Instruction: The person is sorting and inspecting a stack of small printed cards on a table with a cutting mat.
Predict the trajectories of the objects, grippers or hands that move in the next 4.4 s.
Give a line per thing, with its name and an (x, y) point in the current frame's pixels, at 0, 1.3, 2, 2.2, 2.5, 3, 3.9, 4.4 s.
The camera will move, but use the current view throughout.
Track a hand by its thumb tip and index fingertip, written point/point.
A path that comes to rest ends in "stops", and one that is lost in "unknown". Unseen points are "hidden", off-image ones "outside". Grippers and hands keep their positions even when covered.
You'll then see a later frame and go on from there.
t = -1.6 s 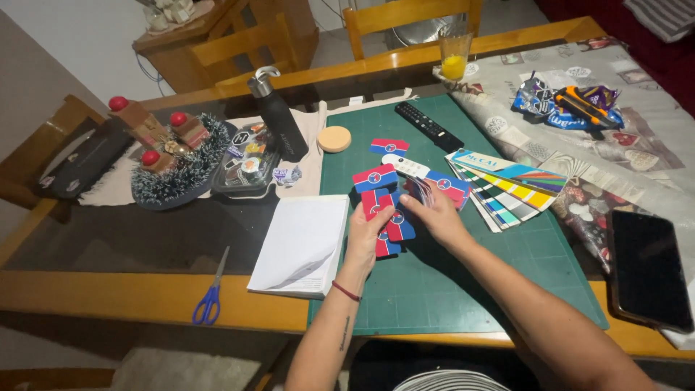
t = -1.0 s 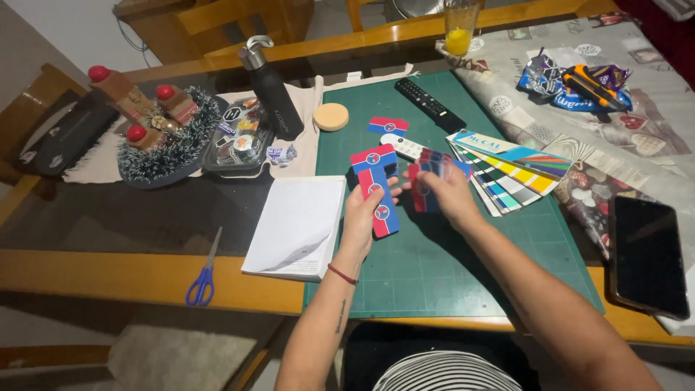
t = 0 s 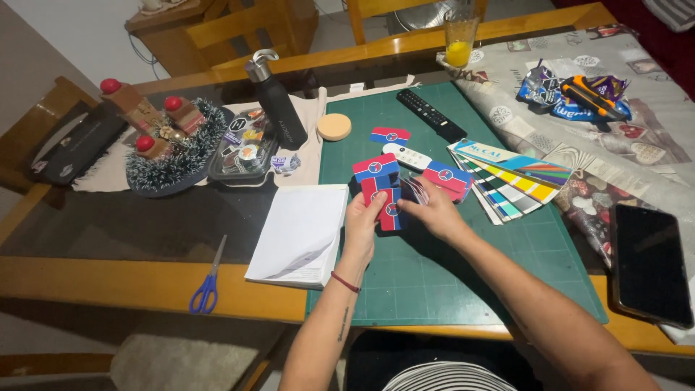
stack of red and blue cards: (414, 191) (420, 186) (409, 196) (409, 195) (402, 193) (405, 193) (405, 201) (389, 206)
left hand: (386, 190)/(385, 188) (395, 197)/(389, 189) (404, 202)/(403, 188) (408, 215)/(408, 189) (398, 207)/(391, 186) (399, 210)/(393, 187) (402, 213)/(405, 197) (395, 216)/(388, 183)
right hand: (392, 205)/(400, 188) (410, 197)/(412, 175) (394, 195)/(394, 183) (391, 198)/(393, 177) (396, 197)/(403, 177) (396, 202)/(407, 171) (412, 212)/(411, 194) (401, 229)/(394, 185)

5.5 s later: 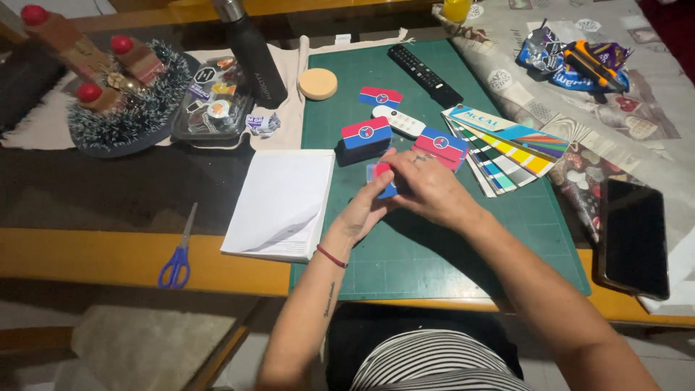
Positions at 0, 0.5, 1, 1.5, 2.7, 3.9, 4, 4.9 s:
stack of red and blue cards: (384, 180) (383, 116) (361, 124) stops
thick stack of red and blue cards: (440, 148) (440, 148) (440, 148) (440, 148) (423, 149) (375, 176) (377, 175) (383, 182)
left hand: (393, 164)/(407, 160) (421, 193)/(423, 178) (423, 192)/(422, 178) (418, 192)/(414, 177) (411, 192)/(416, 179) (384, 167)/(379, 161) (388, 166)/(382, 160) (400, 170)/(390, 166)
right hand: (390, 198)/(382, 160) (397, 136)/(386, 100) (362, 150)/(356, 113) (357, 145)/(361, 99) (432, 171)/(435, 145) unknown

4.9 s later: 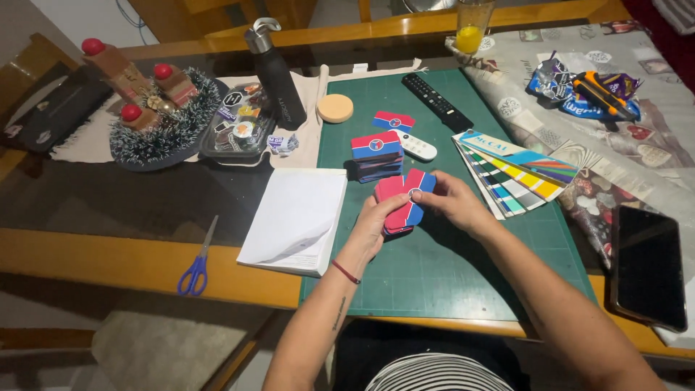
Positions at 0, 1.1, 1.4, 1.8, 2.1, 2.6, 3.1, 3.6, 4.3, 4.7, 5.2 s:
thin stack of red and blue cards: (420, 186) (429, 190) (434, 188) (438, 185) (449, 180) (428, 187) (433, 188) (451, 177) (428, 186) (434, 184) (453, 174)
right hand: (406, 199)/(417, 193) (407, 189)/(408, 185) (404, 187)/(410, 198) (430, 168)/(430, 189) (437, 169)/(437, 173) (402, 199)/(411, 187) (407, 186)/(416, 195) (431, 177)/(433, 177) (401, 203)/(410, 181) (404, 195)/(413, 197) (431, 174)/(436, 175)

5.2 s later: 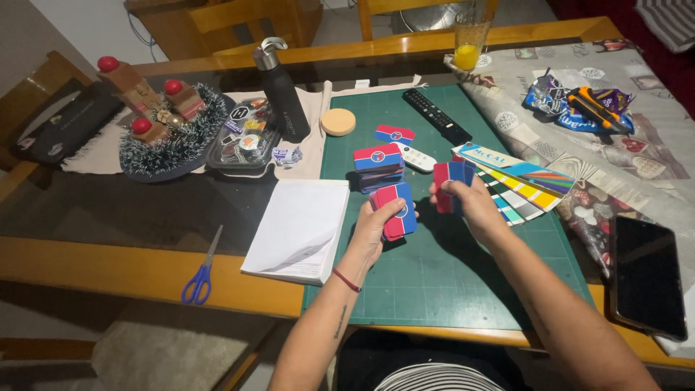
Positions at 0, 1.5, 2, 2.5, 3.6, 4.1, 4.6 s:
thin stack of red and blue cards: (453, 185) (445, 188) (441, 188) (445, 185) (432, 195) (447, 183) (433, 191)
right hand: (432, 184)/(436, 186) (423, 183)/(425, 179) (430, 186)/(428, 178) (429, 192)/(428, 186) (410, 205)/(421, 213) (434, 178)/(434, 171) (419, 196)/(415, 193)

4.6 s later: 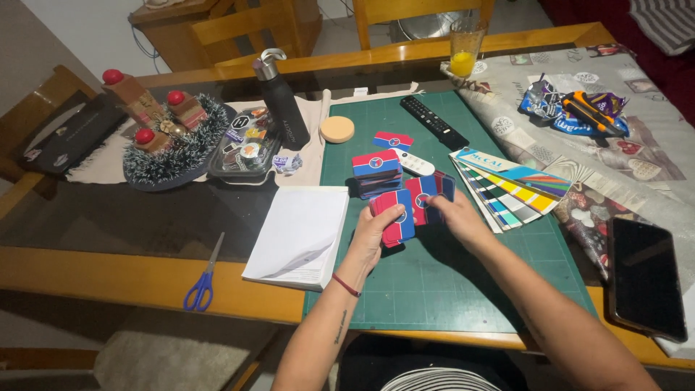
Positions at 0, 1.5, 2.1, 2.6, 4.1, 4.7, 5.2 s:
thin stack of red and blue cards: (430, 197) (428, 199) (448, 183) (444, 183) (442, 189) (434, 194) (424, 205)
right hand: (417, 201)/(413, 198) (405, 211)/(412, 216) (432, 184)/(428, 188) (415, 187)/(432, 173) (424, 186)/(424, 188) (409, 204)/(408, 209) (397, 221)/(401, 203)

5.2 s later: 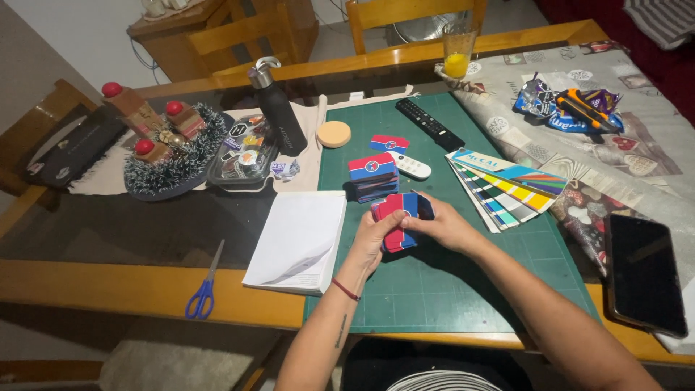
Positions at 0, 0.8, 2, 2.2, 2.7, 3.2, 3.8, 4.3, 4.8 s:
thin stack of red and blue cards: (420, 207) (437, 190) (427, 201) (427, 201) (437, 190) (429, 210) (429, 223) stops
left hand: (406, 209)/(402, 207) (406, 210)/(395, 204) (401, 209)/(399, 203) (400, 208)/(398, 203) (396, 203)/(394, 201) (395, 204)/(393, 203) (395, 201)/(394, 202) (385, 200)/(390, 207) (397, 202)/(396, 206)
right hand: (394, 224)/(398, 206) (419, 197)/(418, 196) (415, 201)/(419, 210) (409, 203)/(420, 215) (422, 188)/(412, 190) (410, 213)/(415, 207) (415, 204)/(419, 180) (490, 373)/(475, 362) (386, 229)/(394, 188)

